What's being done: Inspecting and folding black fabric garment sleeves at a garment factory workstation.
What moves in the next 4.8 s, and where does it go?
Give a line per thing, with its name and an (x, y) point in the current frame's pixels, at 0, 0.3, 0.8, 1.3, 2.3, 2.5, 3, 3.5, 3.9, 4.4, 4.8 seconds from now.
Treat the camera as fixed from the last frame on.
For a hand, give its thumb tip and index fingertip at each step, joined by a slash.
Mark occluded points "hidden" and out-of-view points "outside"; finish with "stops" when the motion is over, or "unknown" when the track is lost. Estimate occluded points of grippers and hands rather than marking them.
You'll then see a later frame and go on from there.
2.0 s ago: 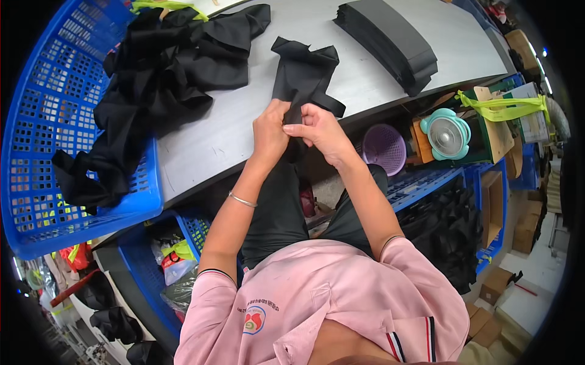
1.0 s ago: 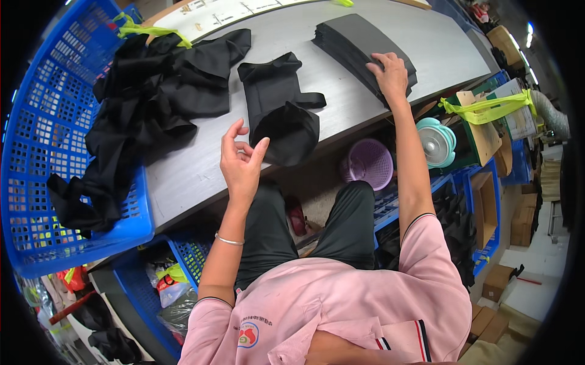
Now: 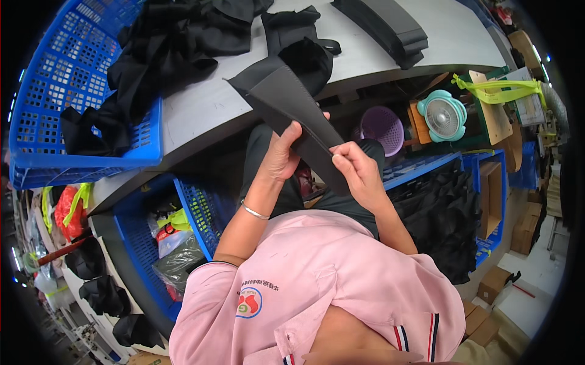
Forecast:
black fabric sleeve with loop: (296, 44) (296, 44) (296, 44) (306, 42) (333, 83) (333, 86) (332, 73) (310, 60) (300, 61) (286, 67) (262, 103)
dark gray insert panel: (292, 114) (288, 121) (311, 117) hidden hidden hidden hidden hidden hidden hidden hidden
left hand: (294, 121)/(311, 105) (291, 127)/(305, 112) (295, 102)/(284, 91) (311, 96)/(334, 82) (309, 137)/(320, 103) (317, 137)/(325, 109) (308, 135)/(310, 105) (281, 120)/(287, 114) (298, 127)/(301, 127) (251, 110)/(254, 104) (250, 111)/(258, 102)
right hand: (338, 157)/(337, 159) (333, 160)/(335, 162) (330, 155)/(333, 131) (327, 111)/(325, 95) (344, 103)/(335, 93) (347, 104)/(338, 93) (332, 102)/(334, 91) (295, 115)/(296, 94) (291, 104)/(287, 89) (294, 120)/(289, 109) (288, 166)/(279, 155)

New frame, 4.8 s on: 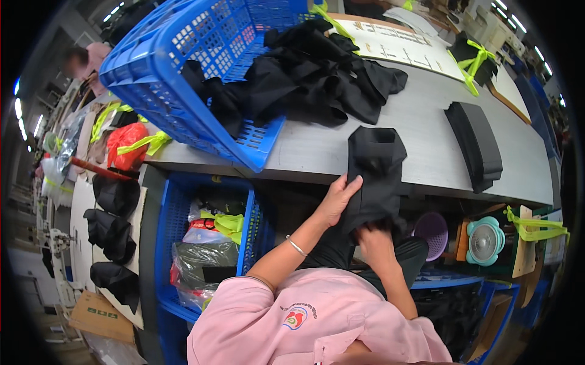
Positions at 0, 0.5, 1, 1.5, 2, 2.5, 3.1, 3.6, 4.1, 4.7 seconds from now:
black fabric sleeve with loop: (375, 178) (402, 230) (379, 241) (382, 237) (451, 325) hidden hidden hidden hidden hidden
black fabric sleeve with loop: (382, 80) (382, 80) (382, 80) (382, 80) (382, 80) (382, 80) (382, 80) (387, 82) (423, 189) (418, 209)
left hand: (360, 177)/(365, 172) (384, 217)/(394, 212) (369, 208)/(378, 205) (370, 228)/(373, 214) (415, 246)/(414, 238) (424, 257)/(420, 255) (364, 100)/(366, 90) (388, 75)/(388, 74) (424, 231)/(431, 228) (418, 178)/(418, 176)
right hand: (360, 235)/(359, 223) (417, 239)/(414, 229) (405, 246)/(398, 241) (401, 244)/(403, 244) (445, 340)/(449, 334) (400, 338)/(412, 341) (437, 342)/(453, 341) (436, 251)/(445, 237) (402, 193)/(405, 186) (413, 181)/(413, 171)

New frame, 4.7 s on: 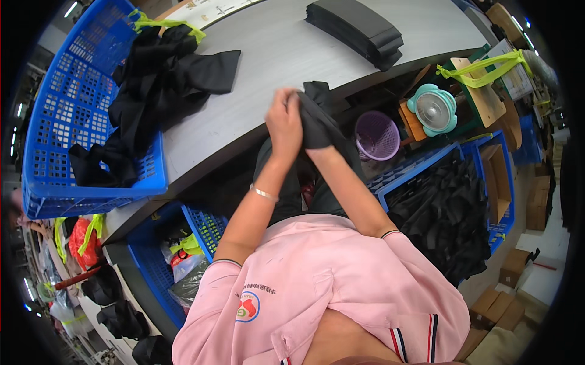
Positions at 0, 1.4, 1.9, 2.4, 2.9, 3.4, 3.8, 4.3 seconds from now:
black fabric sleeve with loop: (318, 123) (316, 184) (267, 160) (261, 168) (270, 162) (293, 170) (282, 160) (280, 78)
left hand: (294, 96)/(294, 94) (286, 164)/(306, 159) (297, 137)/(295, 114) (283, 164)/(283, 144) (290, 158)/(293, 134) (315, 164)/(317, 139) (307, 152)/(309, 127) (279, 119)/(281, 111)
right hand: (295, 103)/(291, 93) (356, 194)/(351, 187) (326, 146)/(323, 140) (288, 160)/(288, 149) (325, 131)/(321, 126) (333, 105)/(335, 91) (316, 139)/(314, 127) (321, 47)/(315, 36)

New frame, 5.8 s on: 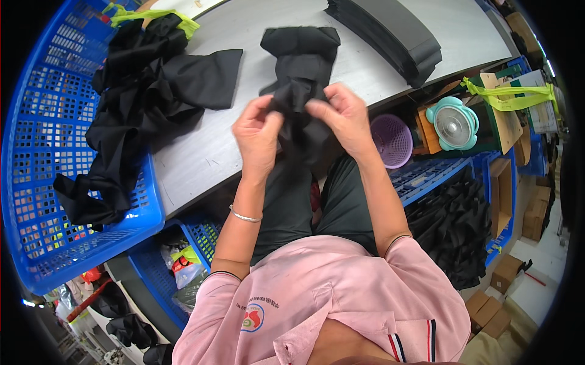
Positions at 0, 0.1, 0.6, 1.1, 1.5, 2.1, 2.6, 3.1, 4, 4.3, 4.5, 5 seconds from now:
black fabric sleeve with loop: (302, 82) (303, 73) (308, 68) (303, 73) (303, 73) (303, 73) (303, 73) (323, 72) (329, 135) (329, 140) (331, 141) (329, 136)
dark gray insert panel: (398, 26) (398, 26) (398, 26) (398, 26) (408, 7) (288, 193) (317, 204) (341, 183) hidden hidden hidden hidden
left hand: (287, 113)/(283, 97) (260, 106)/(251, 92) (272, 111)/(270, 83) (272, 134)/(247, 113) (311, 160)/(306, 133) (285, 199)/(310, 157) (315, 191)/(325, 171) (306, 124)/(324, 100) (310, 191)/(308, 160) (306, 199)/(311, 178) (313, 204)/(321, 182) (309, 201)/(315, 178)
right hand: (314, 105)/(319, 102) (351, 88)/(354, 85) (353, 105)/(360, 95) (390, 36)/(399, 27) (419, 34)/(421, 37) (337, 228)/(337, 224) (341, 228)/(341, 201) (347, 176)/(349, 151) (348, 140)/(338, 129) (351, 146)/(339, 135) stops

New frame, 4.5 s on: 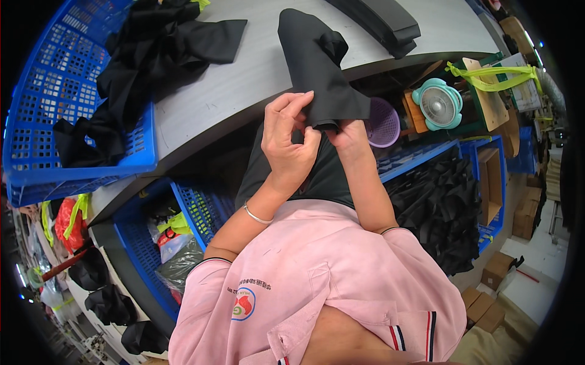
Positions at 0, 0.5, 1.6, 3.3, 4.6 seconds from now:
black fabric sleeve with loop: (320, 73) (319, 72) (309, 59) (294, 146) (332, 156)
left hand: (305, 127)/(312, 95) (300, 128)/(306, 95) (304, 127)/(309, 133) (269, 134)/(269, 131) (323, 151)/(324, 134)
right hand: (338, 91)/(325, 83) (337, 91)/(326, 82) (288, 110)/(286, 99) (323, 135)/(318, 128) (357, 161)/(366, 165)

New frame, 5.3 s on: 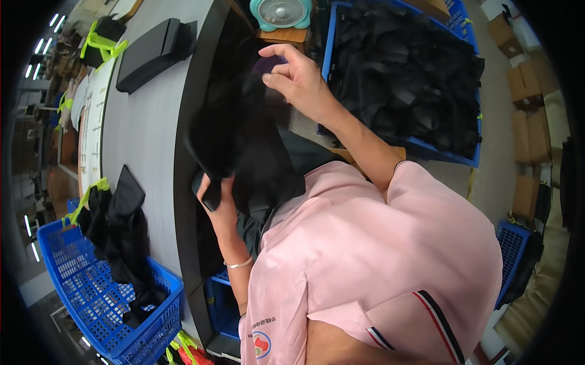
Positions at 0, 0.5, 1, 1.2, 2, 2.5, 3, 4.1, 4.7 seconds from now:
black fabric sleeve with loop: (245, 146) (240, 153) (256, 150) (244, 167) (430, 97) hidden hidden hidden hidden
black fabric sleeve: (124, 201) (124, 201) (124, 201) (124, 201) (124, 201) (124, 201) (125, 197) (168, 164) (140, 212)
left hand: (231, 172)/(224, 161) (213, 160)/(221, 148) (219, 160)/(224, 146) (207, 167)/(217, 154) (238, 173)/(246, 163) (198, 191)/(196, 184) (148, 181)/(142, 184) (205, 176)/(204, 174) (119, 225)/(120, 220)
right hand: (266, 81)/(265, 57) (263, 143)/(267, 148) (265, 136)/(269, 133) (255, 161)/(259, 163) (443, 91)/(465, 86) (418, 96)/(423, 80) (286, 92)/(269, 74) (163, 140)/(164, 143) (238, 210)/(238, 211)

